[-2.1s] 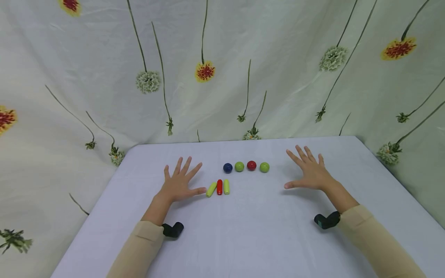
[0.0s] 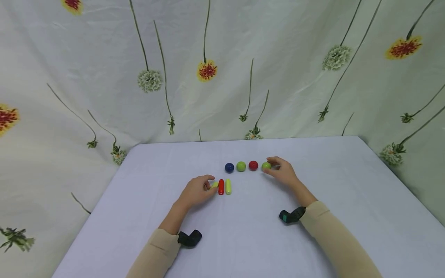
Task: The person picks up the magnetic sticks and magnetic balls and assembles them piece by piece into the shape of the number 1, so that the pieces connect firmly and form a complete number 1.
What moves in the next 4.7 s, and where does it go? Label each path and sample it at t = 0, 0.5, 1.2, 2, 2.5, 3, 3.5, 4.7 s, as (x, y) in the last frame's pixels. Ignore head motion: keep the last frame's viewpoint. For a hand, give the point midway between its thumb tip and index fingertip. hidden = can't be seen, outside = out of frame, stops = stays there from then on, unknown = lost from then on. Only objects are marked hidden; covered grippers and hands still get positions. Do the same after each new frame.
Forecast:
yellow magnetic stick: (214, 185) (214, 185) (212, 186) (217, 181) (237, 187) (250, 193) (256, 193) (264, 191)
left hand: (208, 184) (207, 186) (205, 187) (209, 182) (229, 184) (242, 189) (247, 190) (255, 187)

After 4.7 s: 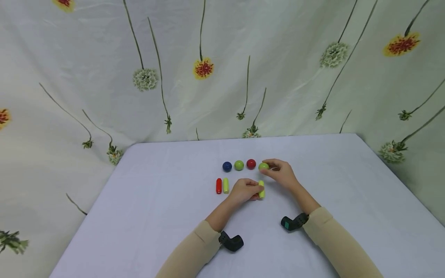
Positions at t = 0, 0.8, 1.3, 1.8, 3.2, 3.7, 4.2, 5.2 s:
left hand: (253, 186) (255, 187) (256, 187) (255, 186) (247, 174) (248, 179) (253, 184) (255, 185)

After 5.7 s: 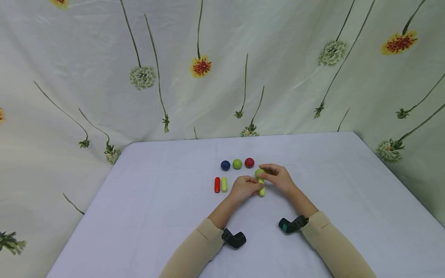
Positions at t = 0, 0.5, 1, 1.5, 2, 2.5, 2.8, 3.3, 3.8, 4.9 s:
left hand: (252, 184) (252, 184) (252, 184) (252, 184) (252, 185) (253, 185) (252, 184) (244, 172) (239, 154) (243, 160)
right hand: (251, 170) (255, 170) (257, 174) (256, 180) (253, 182) stops

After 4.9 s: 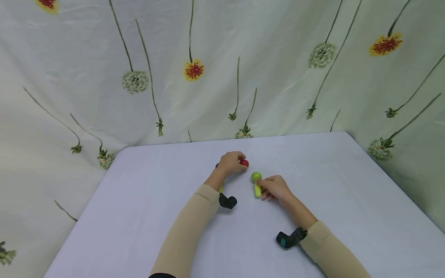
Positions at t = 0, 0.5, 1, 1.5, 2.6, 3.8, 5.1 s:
red magnetic ball: (244, 164) (245, 164) (245, 170) (246, 179) (254, 202) (256, 203) (258, 200)
left hand: (238, 162) (238, 163) (238, 170) (240, 179) (248, 203) stops

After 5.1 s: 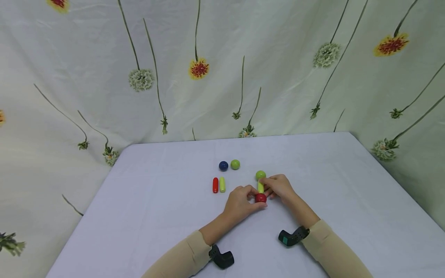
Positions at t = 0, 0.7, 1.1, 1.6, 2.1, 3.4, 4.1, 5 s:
left hand: (253, 200) (249, 190) (250, 187) (251, 186) (251, 186) (250, 182) (243, 183) (214, 178)
right hand: (252, 183) (252, 183) (251, 184) (253, 182) (257, 188) (253, 192) stops

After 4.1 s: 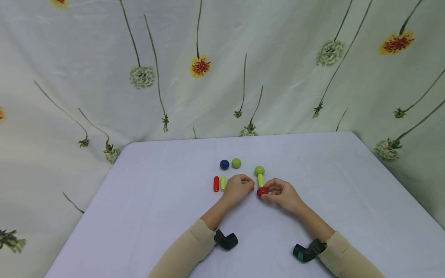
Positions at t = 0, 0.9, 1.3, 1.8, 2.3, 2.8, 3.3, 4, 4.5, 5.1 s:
red magnetic stick: (216, 184) (216, 184) (216, 184) (216, 184) (217, 184) (217, 184) (216, 186) (222, 186) (239, 197) (252, 208)
left hand: (244, 182) (215, 177) (205, 176) (206, 178) (207, 181) (208, 182) (206, 184) (213, 184) (232, 194) (244, 205)

